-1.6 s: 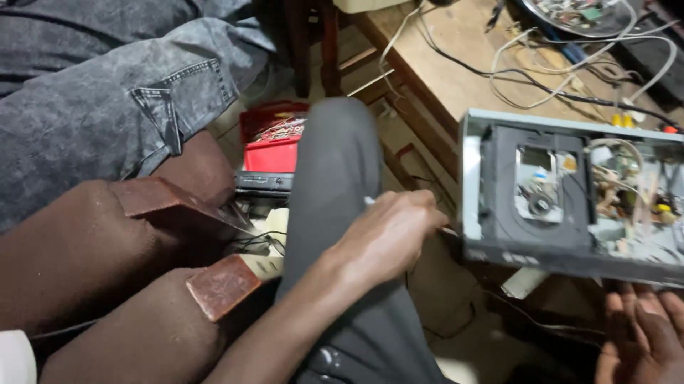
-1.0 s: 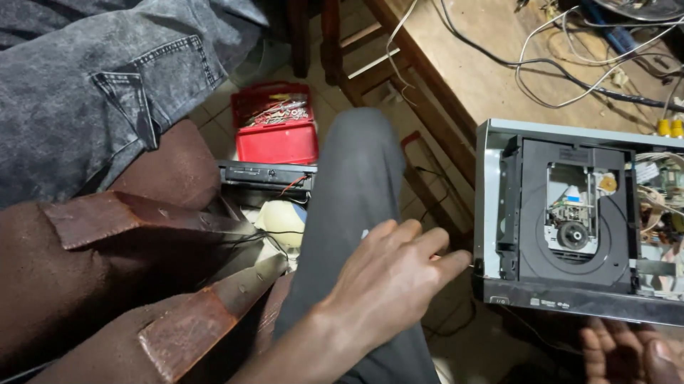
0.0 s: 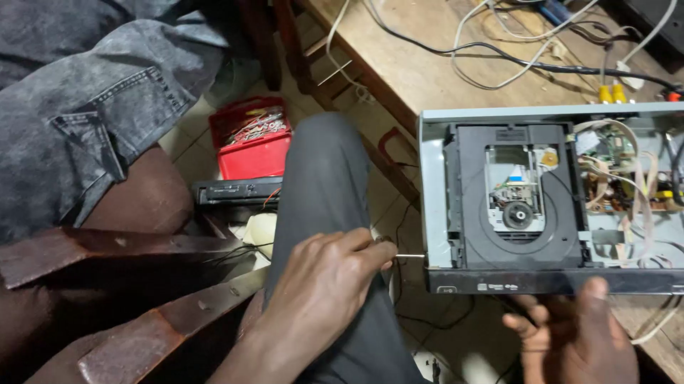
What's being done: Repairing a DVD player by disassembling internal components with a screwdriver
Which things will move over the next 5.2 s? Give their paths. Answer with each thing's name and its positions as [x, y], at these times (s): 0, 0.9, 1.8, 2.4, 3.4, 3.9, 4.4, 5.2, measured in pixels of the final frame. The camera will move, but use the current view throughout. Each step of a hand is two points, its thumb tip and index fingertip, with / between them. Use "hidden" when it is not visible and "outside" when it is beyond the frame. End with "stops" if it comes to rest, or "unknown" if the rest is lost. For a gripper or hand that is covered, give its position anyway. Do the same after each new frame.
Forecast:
small orange and grey screwdriver: [369, 255] [374, 259] [378, 267] [381, 272] [379, 275] stops
left hand: [375, 269]/[388, 259] [394, 267]/[396, 271] [405, 271]/[399, 273] [410, 271]/[404, 296] [399, 278]/[400, 270] [411, 277]/[393, 292] [413, 274]/[404, 273] [399, 284]/[396, 284]
right hand: [595, 283]/[560, 287] [564, 274]/[549, 296] [561, 275]/[553, 296] [564, 275]/[555, 300] [565, 274]/[552, 295] [565, 275]/[555, 296] stops

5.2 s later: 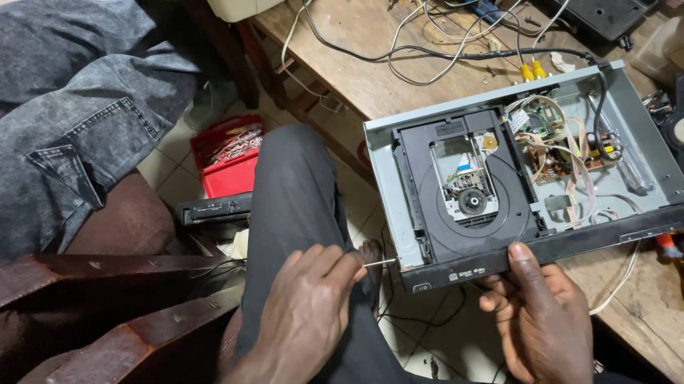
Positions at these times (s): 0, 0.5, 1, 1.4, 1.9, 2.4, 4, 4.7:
open DVD player: [516, 177] [521, 177] [490, 170] stops
small orange and grey screwdriver: [344, 269] [343, 269] [316, 243] [315, 234] [319, 241] [314, 244] [448, 313] [640, 282]
left hand: [359, 271]/[358, 273] [363, 273]/[365, 267] [333, 234]/[354, 228] [325, 218]/[350, 223] [326, 219]/[350, 224] [327, 226]/[345, 229] [511, 291]/[482, 345] outside
right hand: [518, 247]/[514, 269] [515, 246]/[508, 271] [481, 254]/[460, 263] outside [679, 297]/outside [676, 336]/outside outside [644, 380]/[673, 349]

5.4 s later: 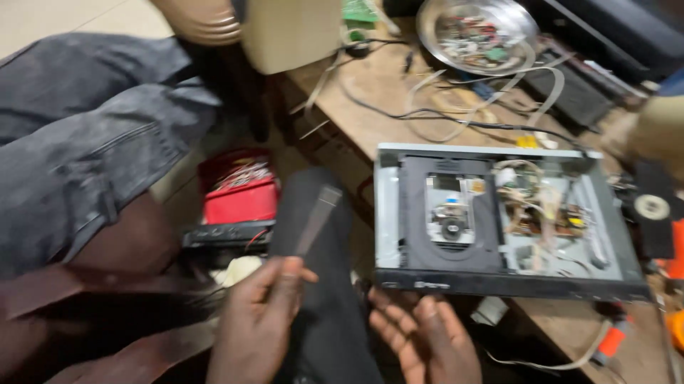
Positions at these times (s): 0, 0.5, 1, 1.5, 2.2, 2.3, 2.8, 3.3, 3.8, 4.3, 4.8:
open DVD player: [500, 221] [508, 233] [516, 243] [516, 241] [513, 241] [514, 240] [508, 241] [505, 240] [512, 244] stops
large yellow and black screwdriver: [294, 261] [294, 354] [335, 370] [337, 370] outside outside outside [294, 382] [300, 372] [310, 370] [311, 375]
left hand: [295, 265]/[314, 285] [286, 368]/[304, 336] [321, 375]/[343, 354] [322, 379]/[348, 353] outside/[353, 378] outside outside outside/[299, 362] outside/[306, 354] outside/[314, 357] outside/[316, 356]
right hand: [429, 299]/[410, 292] [485, 315]/[460, 299] [510, 330]/[487, 305] [509, 327]/[482, 312] [504, 325]/[475, 304] [504, 325]/[475, 306] [490, 325]/[477, 294] [490, 327]/[478, 299] [494, 330]/[482, 300] stops

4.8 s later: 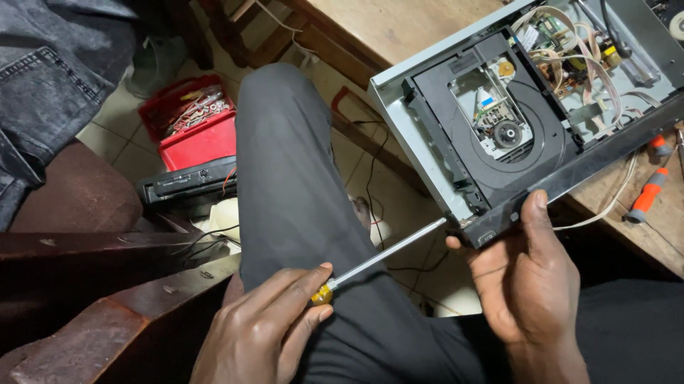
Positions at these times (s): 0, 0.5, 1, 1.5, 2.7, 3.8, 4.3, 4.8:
large yellow and black screwdriver: [327, 290] [329, 289] [330, 291] [331, 291] [332, 291] [333, 296] [337, 305] [341, 321]
left hand: [327, 307]/[328, 270] [329, 308]/[330, 269] [330, 309]/[330, 272] [331, 309]/[332, 274] [331, 310]/[333, 276] [328, 316]/[336, 276] [335, 323]/[347, 289] [333, 318]/[358, 311]
right hand: [536, 193]/[510, 167] [540, 193]/[512, 169] [542, 193]/[513, 166] [540, 196]/[513, 171] [540, 195]/[510, 172] [536, 196]/[508, 171] [519, 196]/[496, 199] [514, 195]/[485, 199]

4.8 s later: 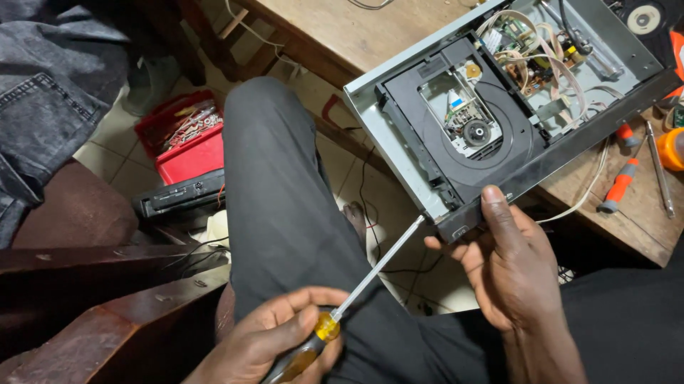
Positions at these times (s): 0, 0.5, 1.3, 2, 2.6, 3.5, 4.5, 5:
open DVD player: [504, 101] [510, 99] [518, 104] [537, 93] [540, 88] [531, 92] stops
large yellow and black screwdriver: [332, 321] [326, 311] [322, 300] [331, 317] [336, 302] [324, 309] [353, 285] [327, 248]
left hand: [323, 317]/[349, 311] [321, 303]/[335, 301] [324, 311]/[328, 286] [345, 334]/[339, 278] [339, 305]/[345, 289] [319, 322]/[340, 295] [361, 286]/[370, 266] [341, 247]/[363, 247]
right hand: [492, 193]/[467, 199] [497, 192]/[466, 199] [499, 195]/[471, 202] [502, 193]/[469, 194] [504, 189]/[468, 190] [499, 195]/[467, 194] [498, 200]/[469, 202] [465, 226]/[458, 258]

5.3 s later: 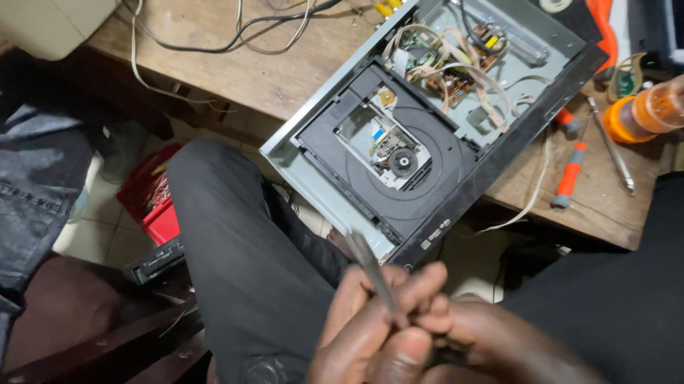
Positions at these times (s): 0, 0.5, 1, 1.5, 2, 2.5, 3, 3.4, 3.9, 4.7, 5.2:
large yellow and black screwdriver: [404, 323] [668, 259] [624, 203] [600, 169] [598, 167] [602, 167] [603, 165] [601, 166] [599, 159] stops
left hand: [414, 331]/[432, 269] [354, 265]/[350, 252] [364, 264]/[359, 259] [357, 259]/[366, 274] [357, 261]/[363, 269] [363, 267]/[364, 255] [358, 258]/[365, 273] [360, 263]/[361, 268] [354, 266]/[357, 273] [354, 255]/[361, 264] [358, 263]/[361, 275]
right hand: [411, 344]/[371, 346] [586, 302]/[575, 273] [607, 231]/[612, 249] [590, 208]/[628, 191] [585, 207]/[623, 185] [585, 206]/[625, 187] [586, 192]/[614, 171] [595, 189]/[619, 170] [448, 212]/[459, 180] [452, 198]/[461, 169] [450, 198]/[461, 169]

